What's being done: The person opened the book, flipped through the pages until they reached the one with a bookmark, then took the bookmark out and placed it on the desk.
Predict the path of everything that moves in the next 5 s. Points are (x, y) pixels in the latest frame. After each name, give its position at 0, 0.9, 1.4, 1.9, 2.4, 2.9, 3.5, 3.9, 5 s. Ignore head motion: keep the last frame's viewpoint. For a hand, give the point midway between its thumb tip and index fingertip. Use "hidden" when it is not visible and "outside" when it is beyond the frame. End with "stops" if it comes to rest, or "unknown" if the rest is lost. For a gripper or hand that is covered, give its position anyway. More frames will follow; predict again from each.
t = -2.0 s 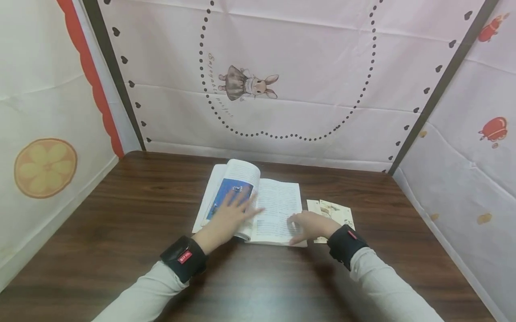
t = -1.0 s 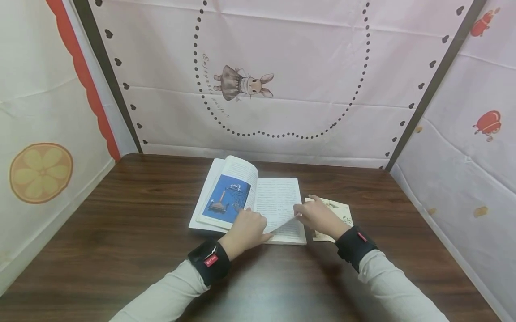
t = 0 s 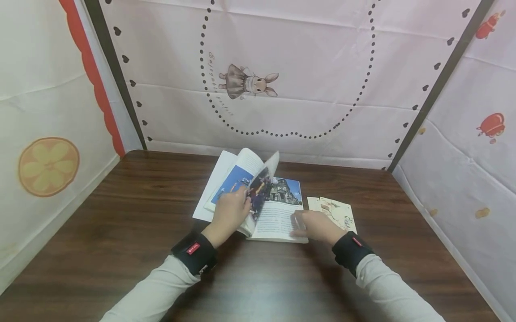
left hand: (238, 196) (240, 220) (242, 220) (245, 221) (253, 229) (248, 219) (219, 199) (221, 196) (243, 221)
right hand: (282, 225) (280, 234) (279, 232) (281, 230) (281, 216) (279, 200) (280, 226) (281, 237) (284, 233)

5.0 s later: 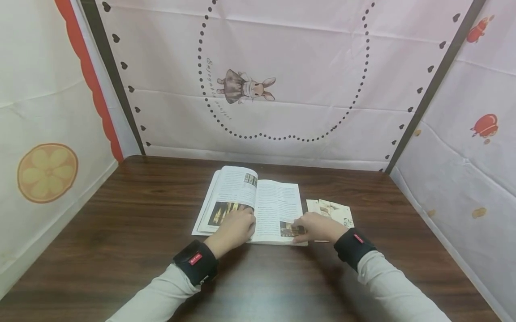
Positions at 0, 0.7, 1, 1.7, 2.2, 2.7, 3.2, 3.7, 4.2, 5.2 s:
left hand: (243, 225) (244, 228) (251, 234) (254, 232) (250, 219) (227, 193) (229, 201) (240, 229) (248, 225) (249, 225)
right hand: (283, 236) (287, 228) (284, 228) (286, 219) (286, 203) (281, 233) (280, 238) (280, 235) (282, 233) (281, 201)

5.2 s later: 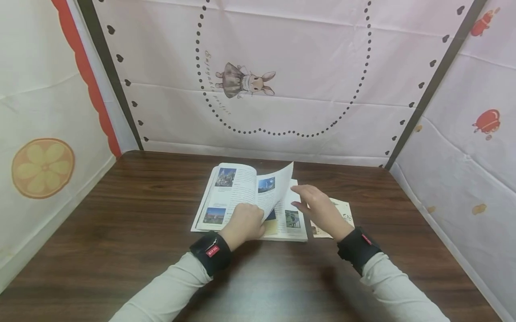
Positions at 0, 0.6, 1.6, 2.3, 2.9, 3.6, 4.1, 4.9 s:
blue and yellow bookmark: (271, 220) (271, 220) (271, 220) (265, 205) (281, 205) (351, 218) (351, 220) (351, 214)
right hand: (281, 198) (277, 231) (278, 234) (261, 212) (283, 210) (348, 225) (339, 211) (282, 231)

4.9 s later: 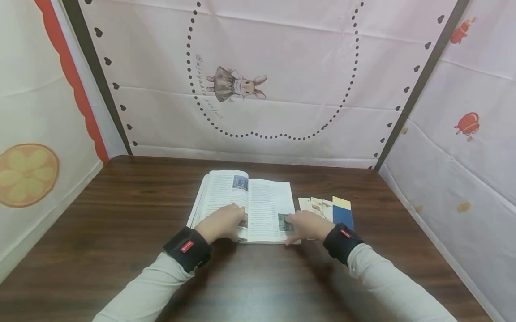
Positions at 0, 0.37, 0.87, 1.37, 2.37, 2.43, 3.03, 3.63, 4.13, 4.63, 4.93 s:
left hand: (231, 230) (241, 230) (247, 225) (244, 214) unknown
right hand: (275, 233) (277, 223) (266, 205) (264, 193) (271, 229) (270, 229) (275, 228) (269, 209) (277, 205) (269, 227) (270, 229)

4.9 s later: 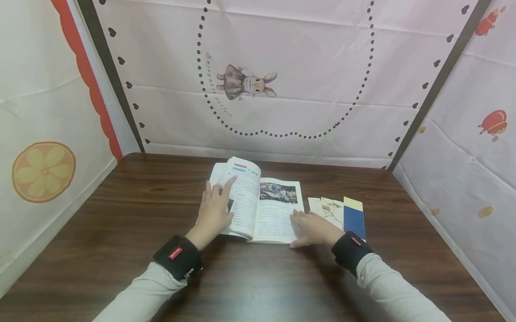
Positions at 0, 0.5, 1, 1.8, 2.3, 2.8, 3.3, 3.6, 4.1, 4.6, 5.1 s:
left hand: (223, 196) (242, 222) (247, 230) (255, 226) (256, 214) (233, 188) (245, 217) (247, 219) (258, 226) (259, 224) (254, 214)
right hand: (279, 229) (280, 228) (282, 226) (285, 214) (292, 201) (278, 227) (279, 229) (282, 229) (288, 219) (288, 212) (286, 212)

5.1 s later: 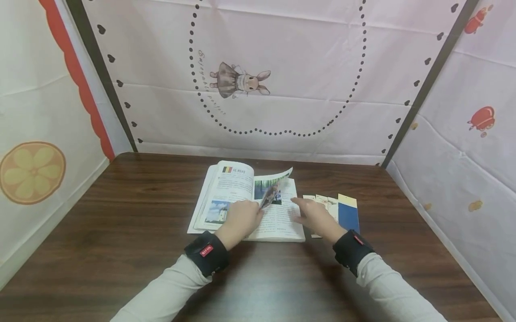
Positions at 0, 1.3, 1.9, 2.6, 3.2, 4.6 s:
left hand: (249, 213) (236, 217) (246, 223) (247, 222) (245, 217) (233, 215)
right hand: (281, 210) (275, 231) (280, 228) (281, 218) (278, 220) (275, 233)

